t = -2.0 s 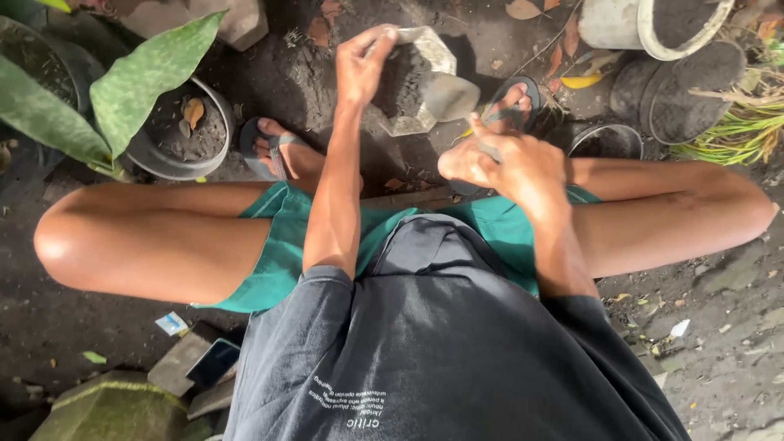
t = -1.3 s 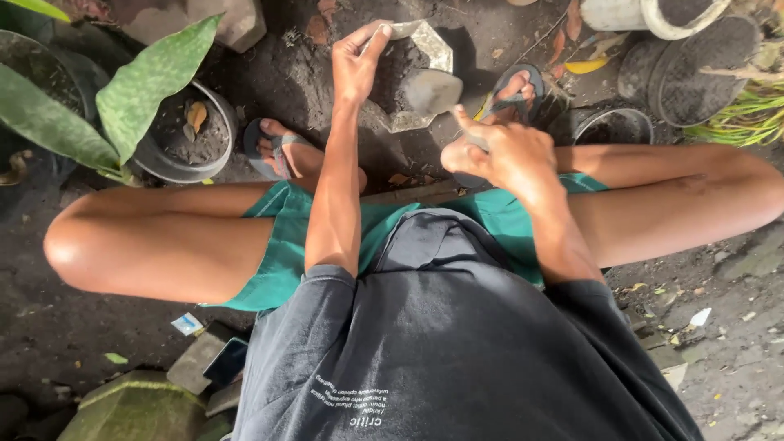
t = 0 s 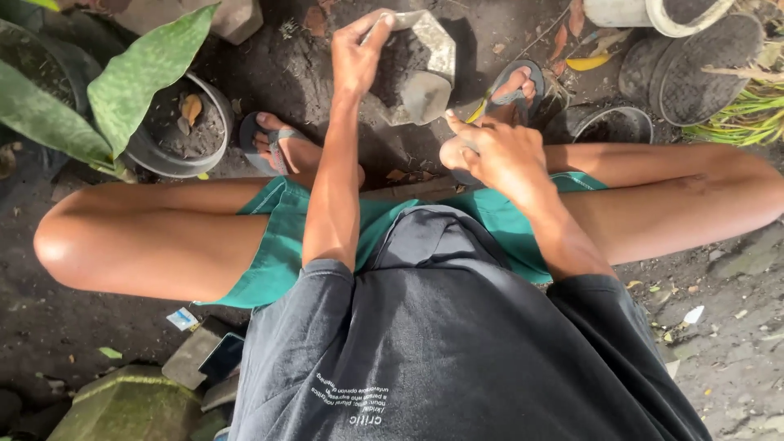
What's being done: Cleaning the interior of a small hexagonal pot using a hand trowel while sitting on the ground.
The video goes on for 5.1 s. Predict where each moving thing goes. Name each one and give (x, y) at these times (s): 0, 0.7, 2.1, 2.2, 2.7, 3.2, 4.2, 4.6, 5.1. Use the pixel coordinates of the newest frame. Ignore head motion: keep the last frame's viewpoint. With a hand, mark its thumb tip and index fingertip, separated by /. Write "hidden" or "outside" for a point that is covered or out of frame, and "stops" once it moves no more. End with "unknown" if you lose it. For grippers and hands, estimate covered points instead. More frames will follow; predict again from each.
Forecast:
metal hand trowel: (432, 102) (450, 102) (435, 101) (431, 96) (446, 97) (443, 77) (435, 98) (442, 100) (446, 107)
left hand: (394, 21)/(398, 11) (386, 20)/(389, 10) (389, 26)/(390, 16) (389, 25)/(390, 16) (388, 21)/(392, 15) (388, 26)/(390, 18) (384, 22)/(386, 13) (380, 24)/(382, 15) (375, 19)/(376, 9)
right hand: (472, 154)/(454, 116) (486, 162)/(472, 124) (479, 152)/(459, 108) (477, 153)/(455, 112) (486, 151)/(466, 112) (473, 136)/(464, 96) (472, 155)/(457, 115) (477, 155)/(461, 116) (485, 159)/(470, 121)

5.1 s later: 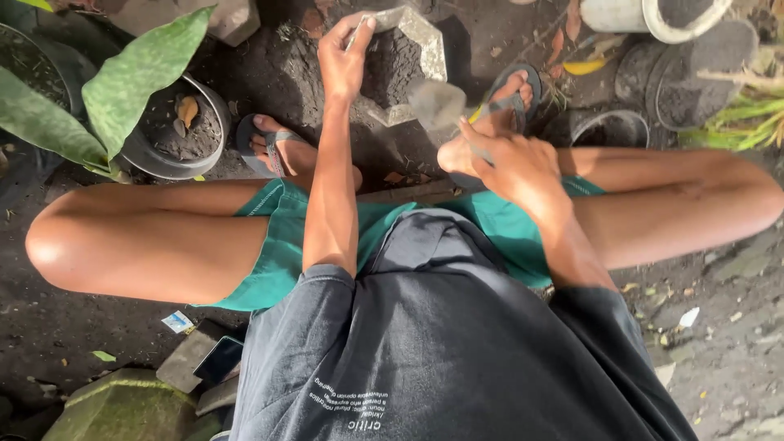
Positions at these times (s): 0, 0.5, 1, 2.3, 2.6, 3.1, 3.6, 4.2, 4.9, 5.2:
small off-white faceted pot: (397, 66) (399, 64) (400, 69) (389, 80) (374, 76) (406, 89) (410, 84) (419, 88) (422, 99) (418, 96)
metal hand trowel: (443, 110) (436, 96) (438, 110) (580, 75) (519, 58) (467, 63) (487, 61) (485, 70) (485, 75) (495, 71)
left hand: (373, 23)/(373, 12) (375, 26)/(376, 17) (374, 26)/(374, 17) (387, 43)/(383, 35) (349, 37)/(345, 29) (388, 53)/(390, 42) (378, 49)/(395, 38) (390, 54)/(400, 47) (408, 50)/(432, 47) (411, 50)/(422, 45)
right hand: (483, 162)/(467, 124) (472, 155)/(456, 113) (478, 162)/(468, 137) (537, 117)/(564, 73) (494, 65)/(472, 105) (443, 58)/(420, 74) (469, 35)/(447, 71) (496, 38)/(461, 67) (475, 49)/(446, 82) (481, 45)/(457, 78)

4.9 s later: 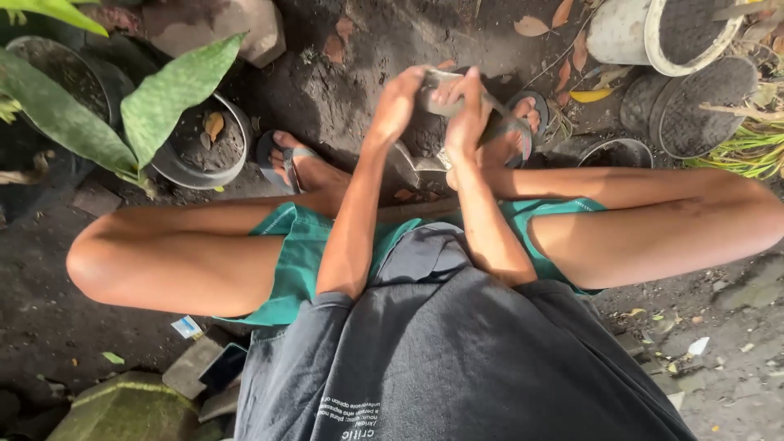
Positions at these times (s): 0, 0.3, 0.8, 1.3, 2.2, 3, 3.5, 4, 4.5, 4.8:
metal hand trowel: (490, 100) (500, 97) (501, 111) (551, 107) (532, 82) (574, 115) (523, 88) (571, 96) (511, 91) (508, 101)
left hand: (417, 73)/(440, 71) (419, 73)/(430, 69) (411, 76)/(421, 70) (412, 73)/(420, 71) (407, 70)/(413, 70) (404, 69)/(409, 72) (405, 68)/(409, 69) (400, 68)/(406, 70) (400, 70)/(405, 71) (404, 74)/(406, 72)
right hand: (481, 75)/(453, 106) (487, 72)/(463, 102) (475, 77)/(460, 91) (517, 68)/(483, 98) (504, 54)/(485, 87) (531, 71)/(513, 94) (501, 70)/(478, 102) (529, 58)/(497, 84) (474, 82)/(457, 115) (475, 83)/(458, 115)

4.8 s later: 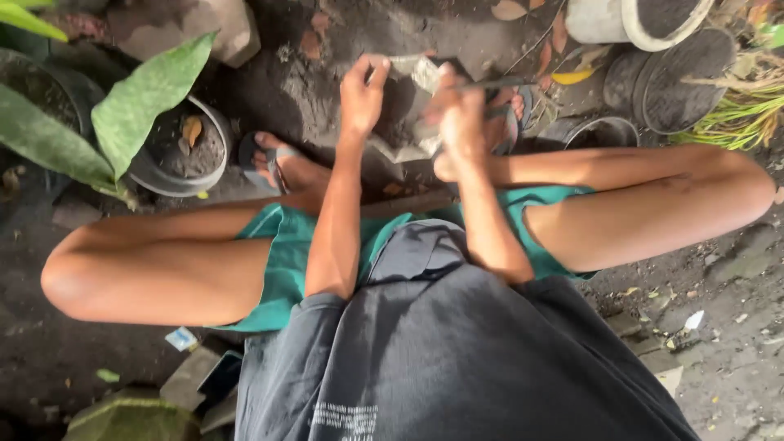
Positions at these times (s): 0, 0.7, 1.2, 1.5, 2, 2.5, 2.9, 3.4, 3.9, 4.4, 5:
metal hand trowel: (488, 89) (527, 108) (470, 116) (469, 109) (495, 112) (476, 106) (490, 106) (465, 104) (491, 118) (506, 108) (502, 113)
left hand: (383, 69)/(385, 67) (380, 73)/(380, 72) (367, 63)/(380, 61) (373, 70)/(392, 64) (362, 68)/(382, 65) (351, 71)/(386, 73) (354, 65)/(389, 70) (366, 65)/(395, 71) (368, 70)/(390, 76) (370, 64)/(399, 71) (370, 63)/(395, 70)
right hand: (453, 74)/(439, 107) (484, 74)/(464, 109) (435, 97)/(423, 113) (437, 88)/(424, 112) (443, 78)/(429, 109) (450, 75)/(431, 100) (447, 78)/(427, 108) (444, 72)/(421, 103) (467, 81)/(440, 113) (481, 69)/(441, 98) (464, 73)/(441, 96)

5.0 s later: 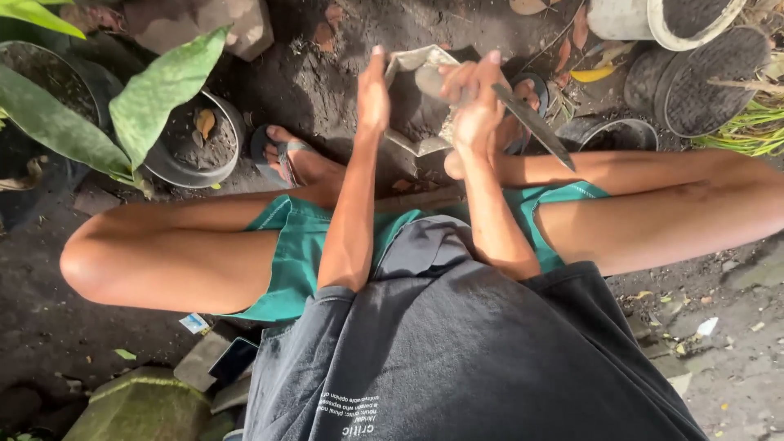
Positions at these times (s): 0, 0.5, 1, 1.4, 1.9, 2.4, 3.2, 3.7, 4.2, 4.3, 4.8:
metal hand trowel: (514, 108) (509, 97) (535, 82) (511, 85) (542, 92) (523, 64) (506, 91) (562, 78) (524, 75) (551, 85) (483, 95)
left hand: (380, 52)/(406, 60) (409, 64)/(410, 60) (409, 58)/(409, 54) (408, 60)/(407, 55) (406, 56)/(403, 52) (401, 59)/(399, 51) (398, 63)/(396, 58) (388, 54)/(401, 56) (371, 67)/(402, 71) (367, 60)/(394, 66) (368, 62)/(386, 60)
right hand: (477, 65)/(452, 88) (485, 56)/(465, 82) (507, 48)/(473, 73) (487, 59)/(473, 76) (503, 53)/(476, 83) (488, 39)/(474, 68) (481, 63)/(464, 83) (525, 39)/(503, 78) (485, 51)/(466, 77) (506, 54)/(488, 77) (448, 59)/(441, 82)

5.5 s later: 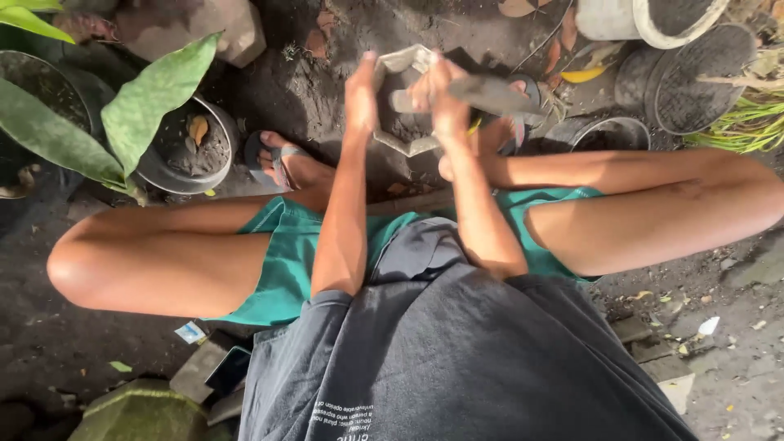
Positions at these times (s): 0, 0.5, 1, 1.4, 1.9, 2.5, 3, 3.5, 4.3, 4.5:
metal hand trowel: (478, 93) (530, 84) (489, 75) (517, 81) (498, 84) (487, 84) (494, 76) (527, 79) (474, 84) (497, 95)
left hand: (367, 56)/(383, 54) (384, 56)/(397, 54) (396, 56)/(404, 52) (393, 62)/(399, 62) (401, 104)/(393, 76) (395, 87)/(392, 49) (383, 67)/(385, 70) (381, 63)/(386, 85) (369, 59)/(404, 60) (364, 61)/(390, 62)
right hand: (438, 55)/(424, 83) (480, 50)/(462, 76) (462, 45)/(443, 62) (479, 47)/(467, 54) (473, 70)/(467, 57) (456, 65)/(445, 66) (457, 56)/(438, 75) (476, 41)/(454, 82) (427, 76)/(425, 68) (446, 63)/(431, 97)

